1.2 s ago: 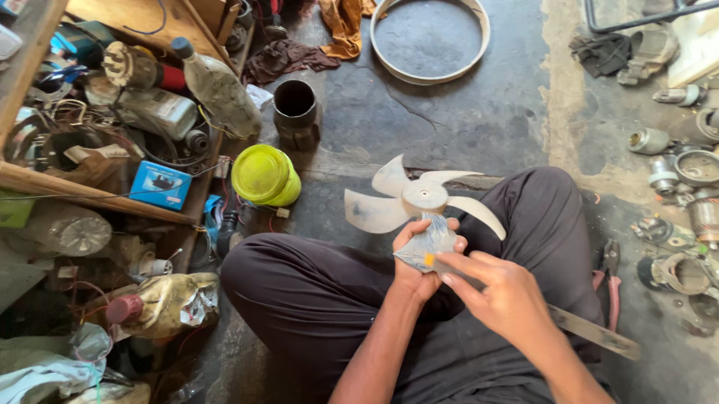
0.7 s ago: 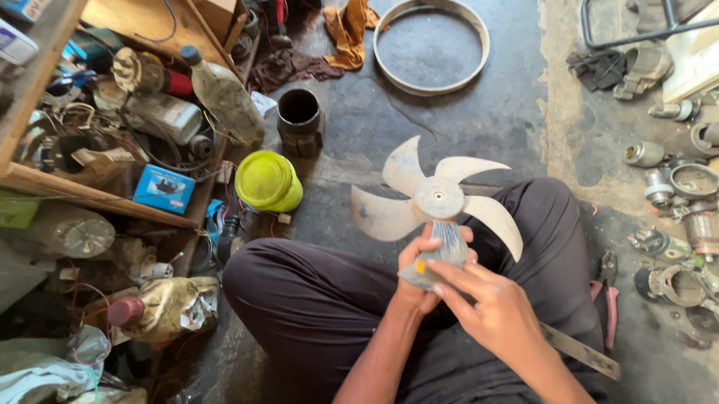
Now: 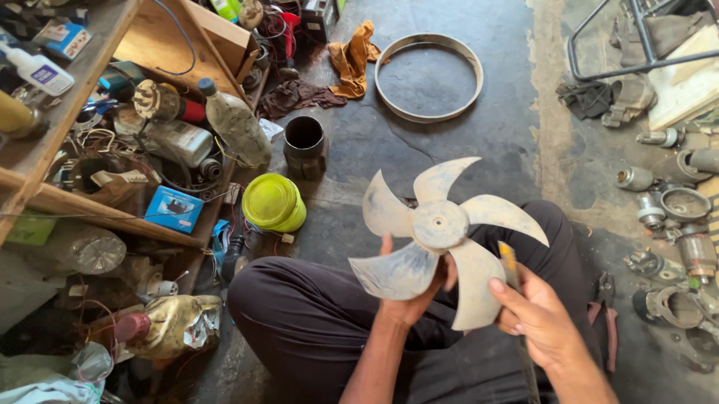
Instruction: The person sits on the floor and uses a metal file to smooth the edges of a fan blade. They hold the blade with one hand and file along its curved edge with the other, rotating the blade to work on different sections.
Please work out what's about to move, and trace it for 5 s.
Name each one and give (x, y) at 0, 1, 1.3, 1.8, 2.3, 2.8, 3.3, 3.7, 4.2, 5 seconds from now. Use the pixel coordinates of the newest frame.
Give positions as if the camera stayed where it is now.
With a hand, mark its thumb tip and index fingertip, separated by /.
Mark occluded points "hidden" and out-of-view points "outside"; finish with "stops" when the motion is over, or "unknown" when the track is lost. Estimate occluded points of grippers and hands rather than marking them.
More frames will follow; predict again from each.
grey five-blade fan propeller: (439, 224) (398, 215) (403, 217) (418, 222) (416, 222) (422, 223) (427, 224) (434, 227) stops
long flat metal file with yellow tip: (521, 337) (551, 359) (551, 355) (548, 352) (554, 360) (553, 356) (546, 349) (561, 351) (555, 349) (575, 336)
left hand: (391, 238)/(436, 238) (409, 230)/(444, 225) (407, 232)/(448, 233) (408, 235)/(461, 242) (404, 236)/(463, 244) (409, 237)/(465, 244) (413, 237)/(470, 248) (414, 241)/(474, 252) (415, 240)/(474, 254) (437, 244)/(465, 256)
right hand: (496, 280)/(489, 271) (467, 304)/(465, 284) (457, 297)/(451, 274) (460, 297)/(457, 275) (458, 301)/(453, 276) (459, 299)/(456, 275) (460, 291)/(459, 268) (466, 290)/(464, 268) (467, 288)/(467, 264) (485, 276)/(480, 250)

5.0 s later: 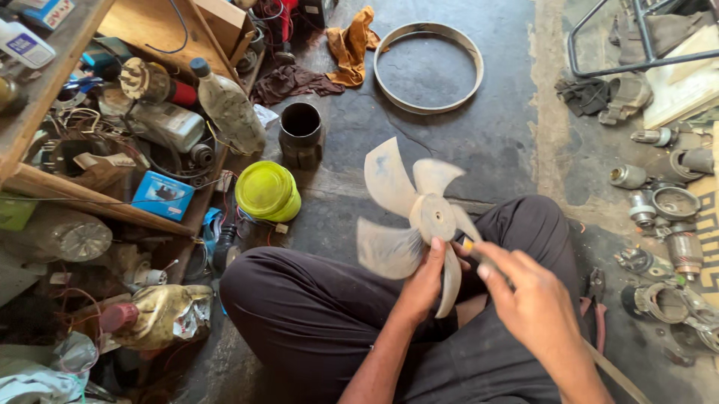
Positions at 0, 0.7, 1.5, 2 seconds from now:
grey five-blade fan propeller: (434, 218) (445, 223) (450, 228) (451, 227)
long flat metal file with yellow tip: (571, 331) (574, 261) (577, 259) (576, 273)
right hand: (482, 270)/(478, 244) (488, 236)/(474, 217) (488, 234)/(479, 220) (489, 238)/(479, 223)

